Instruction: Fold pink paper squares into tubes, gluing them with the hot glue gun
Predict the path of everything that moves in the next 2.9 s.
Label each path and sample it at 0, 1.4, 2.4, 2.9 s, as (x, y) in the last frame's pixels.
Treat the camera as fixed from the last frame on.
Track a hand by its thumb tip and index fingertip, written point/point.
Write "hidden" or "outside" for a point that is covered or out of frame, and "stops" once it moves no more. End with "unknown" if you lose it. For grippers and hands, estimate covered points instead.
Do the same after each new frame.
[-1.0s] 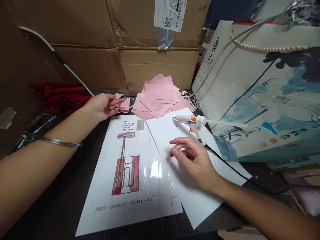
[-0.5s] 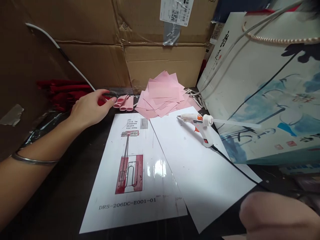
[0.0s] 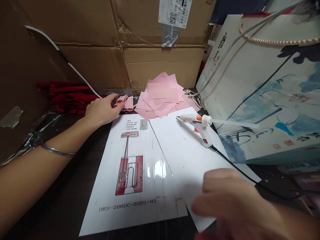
pink paper square: (162, 91) (162, 91) (179, 134) (176, 134)
left hand: (125, 104)/(119, 96) (145, 99)/(146, 94) (171, 135)/(169, 135) (158, 142)/(167, 136)
right hand: (191, 220)/(179, 220) (177, 185)/(164, 174) (181, 140)/(178, 134) (181, 140)/(180, 141)

